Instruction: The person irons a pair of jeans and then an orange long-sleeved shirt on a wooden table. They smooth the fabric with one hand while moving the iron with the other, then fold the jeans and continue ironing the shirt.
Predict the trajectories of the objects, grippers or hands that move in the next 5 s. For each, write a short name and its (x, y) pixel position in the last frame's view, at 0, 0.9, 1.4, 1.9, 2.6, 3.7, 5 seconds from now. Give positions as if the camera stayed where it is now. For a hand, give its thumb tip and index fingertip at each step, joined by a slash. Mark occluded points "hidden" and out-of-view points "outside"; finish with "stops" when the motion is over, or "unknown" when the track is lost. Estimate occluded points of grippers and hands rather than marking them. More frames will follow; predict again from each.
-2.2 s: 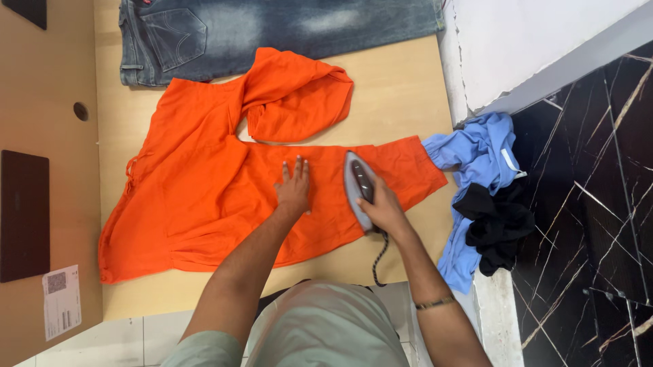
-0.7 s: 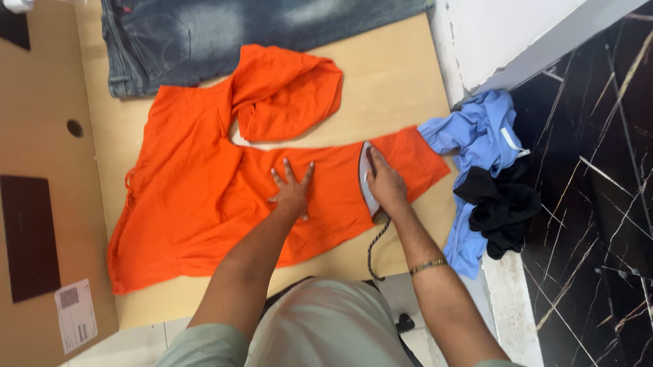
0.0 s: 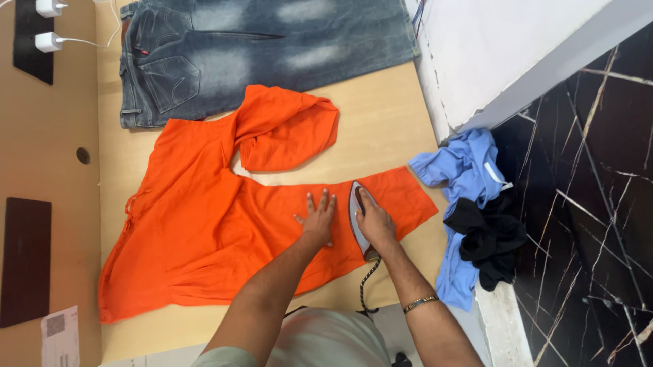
grey and maroon clothes iron: (361, 219) (368, 219) (370, 222) (389, 218) (398, 215) (389, 206) (374, 236)
left hand: (329, 246)/(333, 196) (330, 250)/(331, 196) (327, 252)/(331, 198) (329, 252)/(331, 197) (326, 252)/(327, 196) (327, 254)/(328, 199) (316, 283)/(317, 236)
right hand: (357, 210)/(362, 187) (365, 214)/(372, 191) (367, 213)/(375, 190) (386, 208)/(393, 185) (398, 208)/(402, 185) (384, 193)/(390, 171) (369, 232)/(380, 208)

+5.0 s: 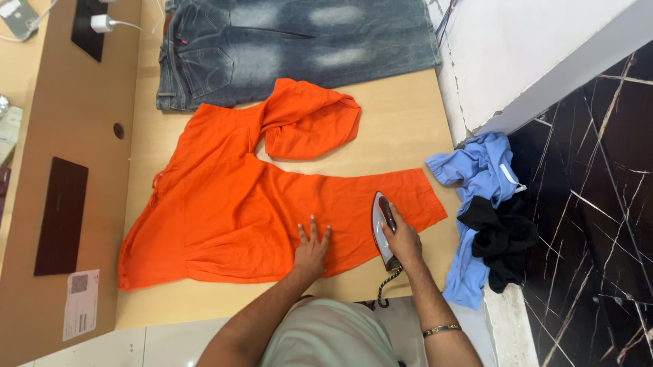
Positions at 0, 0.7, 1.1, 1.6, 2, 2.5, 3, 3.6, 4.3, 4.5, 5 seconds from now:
grey and maroon clothes iron: (385, 229) (384, 234) (408, 223) (423, 223) (365, 237) (424, 221) (373, 224) (308, 221) (301, 224) (307, 223) (312, 223)
left hand: (323, 271)/(329, 225) (316, 261)/(329, 227) (315, 261)/(327, 228) (320, 278)/(328, 231) (318, 267)/(328, 226) (321, 262)/(333, 227) (333, 265)/(345, 231) (267, 250)/(268, 226) (272, 261)/(267, 214) (276, 253)/(276, 204) (266, 258)/(277, 203)
right hand: (380, 225)/(393, 203) (382, 230)/(390, 208) (407, 218)/(418, 197) (420, 214)/(432, 194) (362, 233)/(371, 209) (422, 214)/(437, 197) (371, 219)/(384, 199) (304, 221)/(312, 195) (298, 223)/(303, 198) (304, 225)/(309, 200) (311, 226)/(313, 201)

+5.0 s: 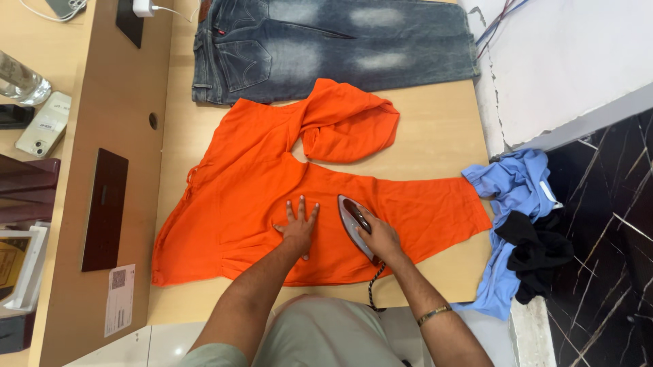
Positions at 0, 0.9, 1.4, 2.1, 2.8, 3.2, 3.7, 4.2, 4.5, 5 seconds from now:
grey and maroon clothes iron: (357, 227) (359, 256) (387, 262) (338, 212) (404, 212) (424, 210) (327, 221) (278, 240) (287, 234) (310, 223)
left hand: (306, 258)/(319, 204) (311, 260)/(318, 220) (312, 278)/(317, 224) (307, 218)/(317, 183) (310, 233)/(315, 181) (310, 235)/(313, 185) (266, 251)/(257, 226) (261, 284)/(231, 243) (257, 259)/(241, 223) (255, 259)/(253, 205)
right hand: (356, 230)/(359, 205) (357, 261)/(369, 234) (388, 262)/(403, 241) (335, 216)/(341, 191) (404, 209)/(417, 189) (427, 207)/(444, 190) (331, 227)/(333, 197) (277, 243)/(278, 218) (282, 234)/(289, 210) (307, 221)/(321, 199)

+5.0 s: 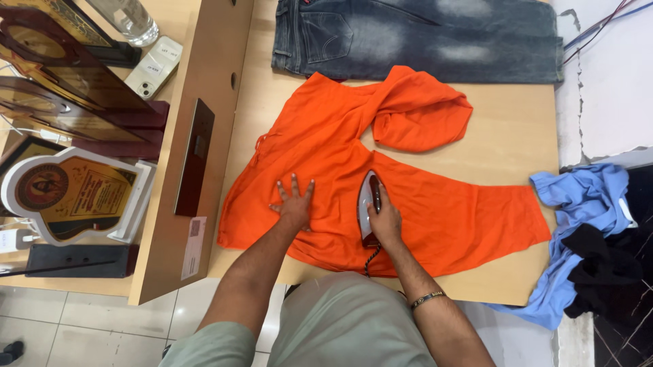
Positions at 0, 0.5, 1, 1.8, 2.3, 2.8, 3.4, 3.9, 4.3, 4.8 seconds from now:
grey and maroon clothes iron: (370, 207) (370, 197) (356, 206) (385, 222) (358, 237) (362, 209) (279, 223) (311, 211) (292, 206) (255, 216)
orange garment: (350, 186) (350, 182) (350, 182) (352, 190) (362, 189) (362, 184) (365, 185) (364, 173) (356, 173) (358, 176)
left hand: (310, 233)/(314, 180) (308, 232)/(311, 179) (307, 232)/(308, 182) (320, 254)/(309, 199) (327, 246)/(312, 203) (259, 233)/(252, 217) (251, 195)/(260, 178) (267, 141)/(265, 128) (254, 188)/(246, 169) (238, 240)/(236, 219)
right hand: (368, 204)/(384, 185) (369, 195)/(384, 173) (353, 203)/(371, 182) (385, 216)/(403, 196) (355, 239)/(361, 213) (359, 207)/(367, 175) (277, 224)/(287, 197) (307, 211)/(326, 193) (287, 210)/(301, 186) (254, 221)/(252, 195)

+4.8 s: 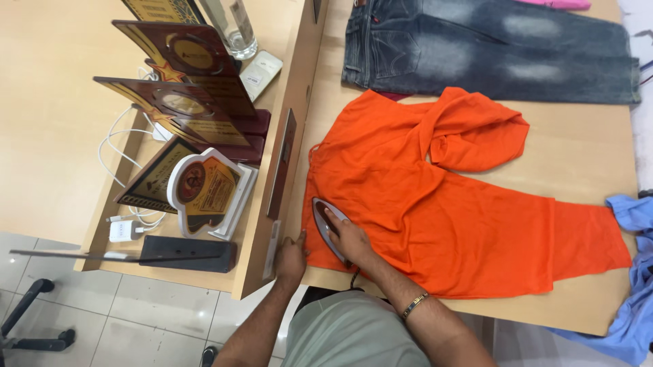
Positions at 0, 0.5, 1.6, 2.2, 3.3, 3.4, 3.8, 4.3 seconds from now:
grey and maroon clothes iron: (330, 228) (331, 242) (340, 258) (343, 256) (367, 224) (372, 220) (379, 217) (395, 213)
left hand: (306, 252)/(304, 232) (305, 260)/(306, 230) (308, 270)/(304, 230) (309, 264)/(304, 229) (306, 261)/(300, 214) (306, 261)/(301, 214) (311, 267)/(302, 218) (334, 265)/(314, 223)
right hand: (328, 233)/(327, 208) (337, 253)/(325, 231) (349, 267)/(323, 254) (352, 265)/(326, 249) (364, 227)/(362, 199) (369, 219)/(373, 193) (379, 219)/(374, 190) (394, 216)/(391, 186)

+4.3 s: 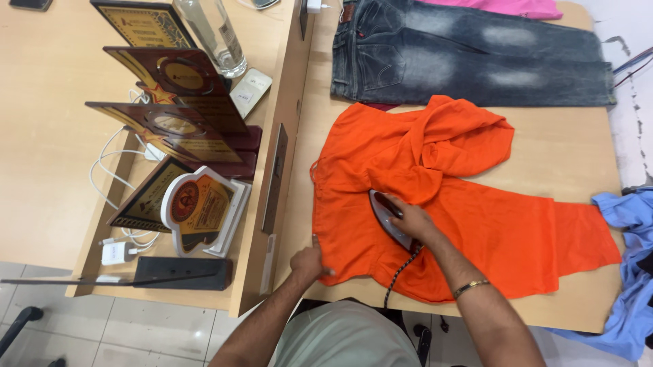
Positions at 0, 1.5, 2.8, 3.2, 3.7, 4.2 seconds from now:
grey and maroon clothes iron: (391, 218) (337, 224) (376, 207) (398, 208) (404, 203) (411, 205)
orange garment: (428, 202) (423, 200) (425, 196) (419, 201) (414, 199) (418, 196)
left hand: (333, 274)/(311, 232) (316, 251)/(309, 200) (316, 243)/(305, 197) (314, 250)/(300, 200) (340, 209)/(340, 200) (375, 227)/(379, 175)
right hand: (390, 221)/(385, 192) (332, 227)/(330, 200) (375, 207)/(377, 180) (399, 210)/(398, 186) (401, 205)/(404, 183) (406, 203)/(408, 182)

